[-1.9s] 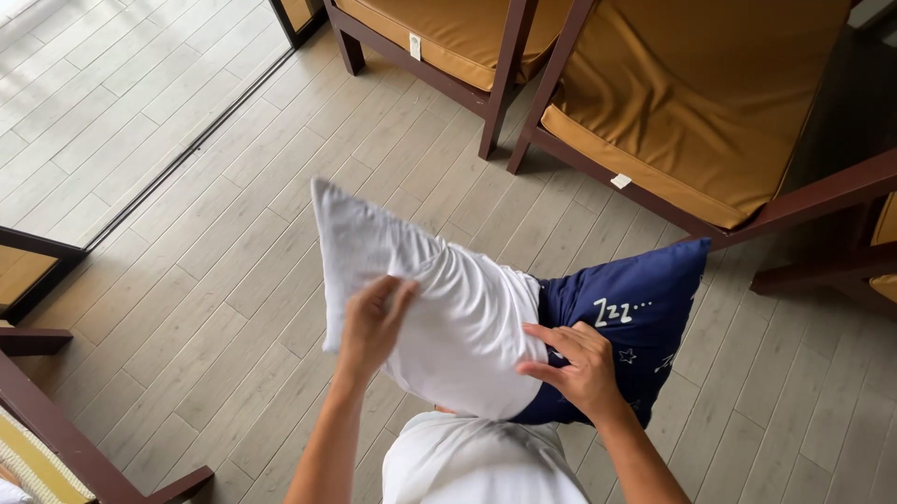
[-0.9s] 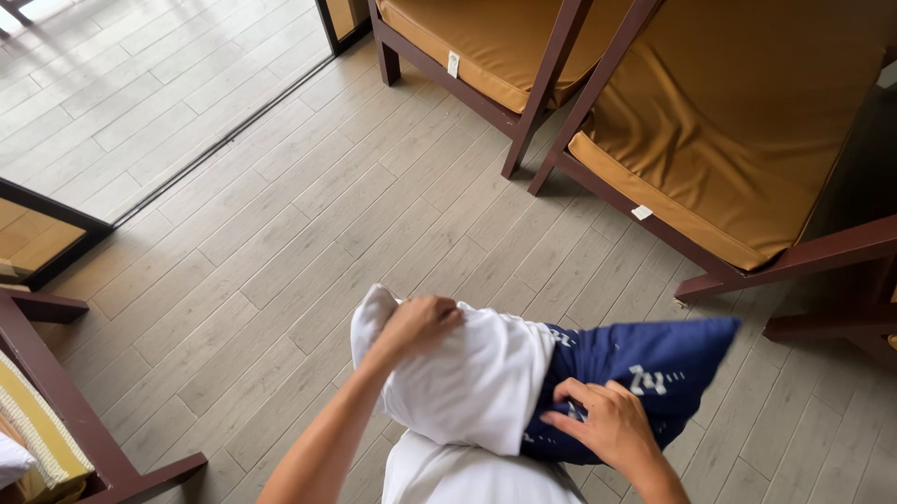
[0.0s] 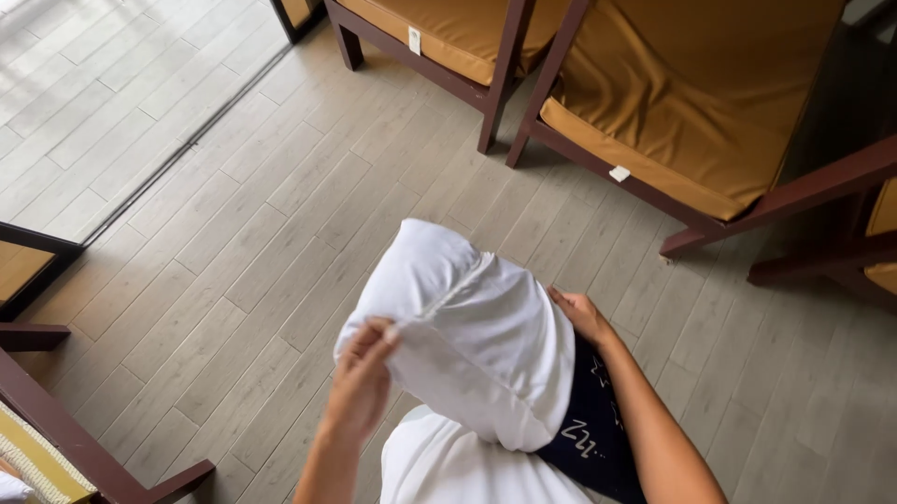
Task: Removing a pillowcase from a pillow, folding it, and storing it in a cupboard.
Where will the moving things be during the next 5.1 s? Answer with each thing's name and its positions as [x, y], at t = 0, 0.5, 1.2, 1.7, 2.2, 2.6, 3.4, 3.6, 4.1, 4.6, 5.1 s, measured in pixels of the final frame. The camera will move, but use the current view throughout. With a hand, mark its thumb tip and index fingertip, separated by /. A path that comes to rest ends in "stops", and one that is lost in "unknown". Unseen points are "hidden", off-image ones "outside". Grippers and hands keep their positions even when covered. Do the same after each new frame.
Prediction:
white pillowcase: [462, 333] [471, 304] [441, 301] [423, 345] [489, 339] [456, 339] [465, 282] [446, 309] [446, 340] [507, 362] [498, 309]
navy pillow with stars and Zzz print: [582, 406] [599, 382] [565, 346] [561, 350] [618, 383] [577, 411] [588, 330] [583, 354] [584, 374] [634, 432] [622, 380]
left hand: [400, 339]/[406, 338] [450, 322]/[430, 329] [408, 233]/[400, 251] [439, 286]/[394, 309] [494, 333]/[500, 336] [420, 416]/[415, 409] [434, 272]/[411, 263] [383, 247]/[382, 270] [456, 273]/[430, 283] [540, 454]/[516, 423] [399, 336]/[408, 333]
right hand: [552, 290]/[542, 308] [585, 285]/[592, 289] [525, 350]/[539, 306] [512, 388]/[510, 359] [601, 324]/[588, 306] [533, 290]/[520, 295] [565, 338]/[584, 342] [584, 352]/[605, 355] [560, 404]/[585, 398] [555, 303]/[542, 298] [609, 288]/[603, 293]

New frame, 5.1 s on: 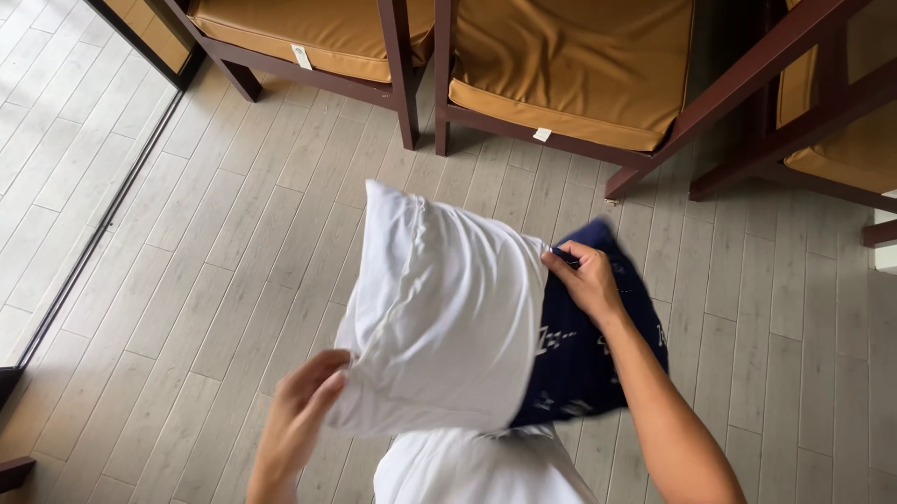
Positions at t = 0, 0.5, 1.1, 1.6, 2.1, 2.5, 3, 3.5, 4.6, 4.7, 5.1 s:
white pillowcase: [442, 311] [431, 317] [408, 332] [449, 357] [405, 332] [446, 349] [436, 351] [430, 279] [488, 331] [513, 319] [547, 265]
navy pillow with stars and Zzz print: [575, 343] [558, 354] [541, 346] [578, 355] [580, 363] [565, 384] [564, 377] [586, 265] [611, 354] [620, 360] [651, 357]
left hand: [344, 372]/[356, 364] [362, 312]/[353, 297] [337, 261]/[344, 282] [403, 293]/[403, 296] [247, 296]/[283, 293] [457, 391]/[441, 390] [362, 429]/[365, 414] [264, 327]/[273, 314] [499, 290]/[495, 280] [530, 306]/[532, 289] [513, 275]/[519, 239]
right hand: [544, 256]/[543, 261] [538, 321]/[548, 316] [528, 355]/[543, 338] [565, 356]/[569, 301] [551, 370]/[563, 329] [559, 313]/[559, 327] [524, 257]/[517, 276] [562, 267]/[576, 269] [571, 372]/[605, 333] [589, 385]/[631, 298] [586, 328]/[608, 290]

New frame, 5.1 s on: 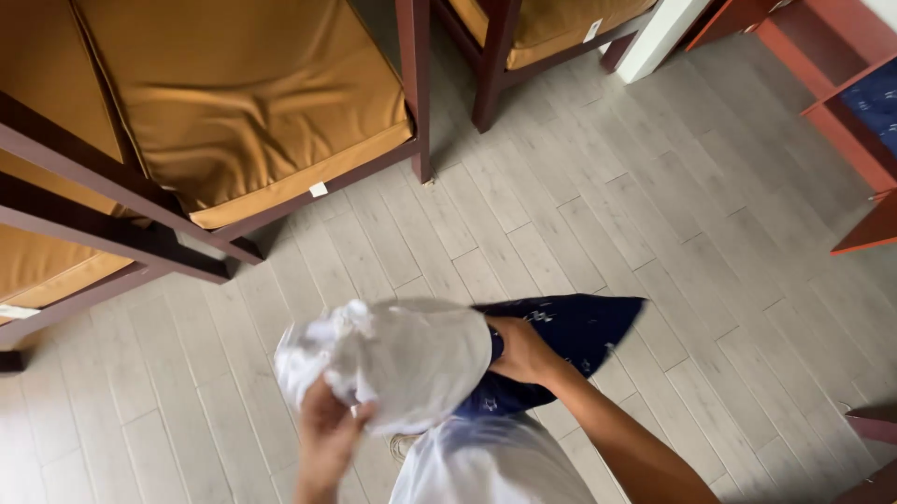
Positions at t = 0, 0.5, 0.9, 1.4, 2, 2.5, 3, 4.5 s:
white pillowcase: [392, 361] [401, 253] [405, 212] [438, 204] [440, 203] [385, 204] [441, 233] [409, 181]
navy pillow with stars and Zzz print: [533, 347] [543, 212] [532, 195] [547, 246] [567, 108] [549, 171] [589, 156] [563, 139]
left hand: [371, 403]/[350, 364] [351, 275]/[357, 274] [426, 238]/[405, 224] [454, 294]/[464, 257] [393, 219]/[365, 193] [280, 163]/[289, 163] [458, 225]/[456, 218] [259, 199]/[254, 198]
right hand: [471, 370]/[461, 321] [503, 285]/[495, 268] [483, 291]/[485, 243] [471, 193]/[458, 198] [545, 161]/[552, 176] [566, 195]/[571, 207] [569, 266]/[574, 255] [576, 180]/[585, 179]

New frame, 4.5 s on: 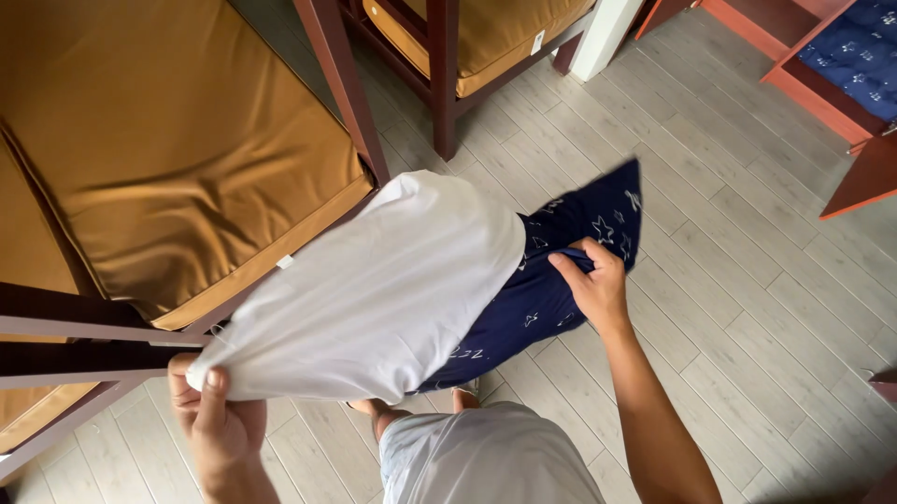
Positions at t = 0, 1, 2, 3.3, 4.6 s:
white pillowcase: [376, 294] [319, 361] outside [213, 433] outside
navy pillow with stars and Zzz print: [526, 287] [483, 346] [405, 272] [217, 217] [217, 217]
left hand: [215, 368]/[210, 365] [223, 339]/[240, 315] outside [210, 418]/[215, 413] outside
right hand: [552, 255]/[560, 251] [503, 358]/[521, 345] [435, 220]/[438, 214] [282, 413]/[241, 389] [346, 428]/[298, 448]

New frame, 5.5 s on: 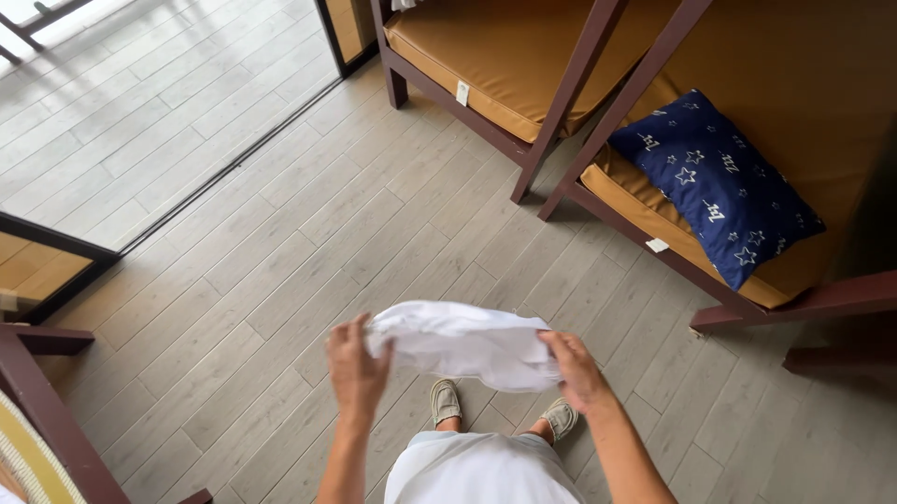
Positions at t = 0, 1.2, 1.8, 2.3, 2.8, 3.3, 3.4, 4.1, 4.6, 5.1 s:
white pillowcase: [465, 343] [491, 347] [455, 351] [497, 390] [505, 396] [500, 406] [497, 404] [482, 375] [516, 345] [525, 347]
left hand: [391, 342]/[366, 312] [456, 350]/[458, 330] [429, 335]/[442, 317] [462, 356]/[465, 341] [481, 383]/[486, 357] [474, 373]/[486, 354] [481, 371]/[490, 361] [459, 361]/[488, 360] [360, 290]/[367, 289] [446, 304]/[423, 276]
right hand: [545, 334]/[529, 338] [559, 359]/[551, 339] [537, 388]/[524, 370] [534, 403]/[519, 372] [535, 407]/[538, 400] [509, 420]/[528, 374] [507, 430]/[503, 409] [566, 372]/[557, 348] [758, 398]/[735, 396] [649, 343]/[623, 323]

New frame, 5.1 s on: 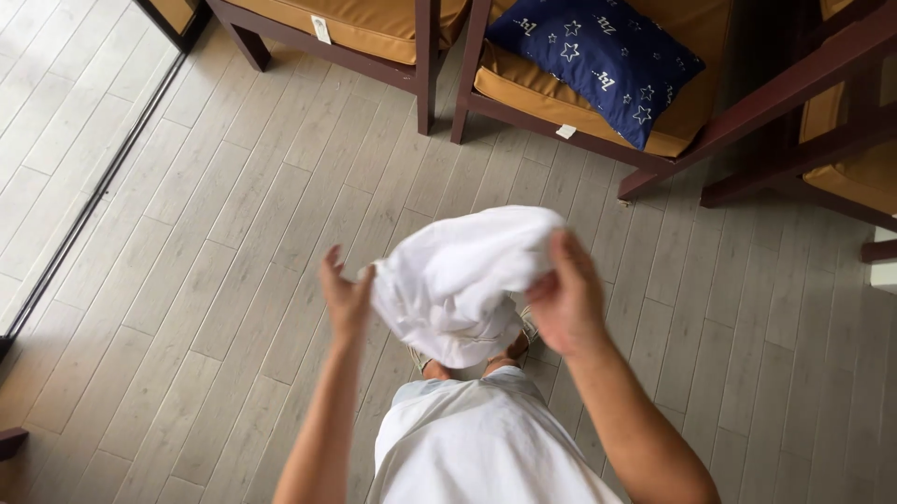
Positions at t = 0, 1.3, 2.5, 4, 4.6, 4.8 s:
white pillowcase: [460, 280] [408, 308] [401, 312] [434, 300] [404, 295] [405, 289]
left hand: [373, 265]/[339, 247] [458, 316]/[460, 271] [428, 294]/[439, 284] [423, 310]/[418, 284] [404, 299]/[411, 277] [415, 298]/[407, 264]
right hand: [566, 236]/[538, 225] [469, 307]/[466, 274] [445, 321]/[445, 310] [477, 260]/[476, 264] [457, 326]/[449, 315] [480, 297]/[472, 297]

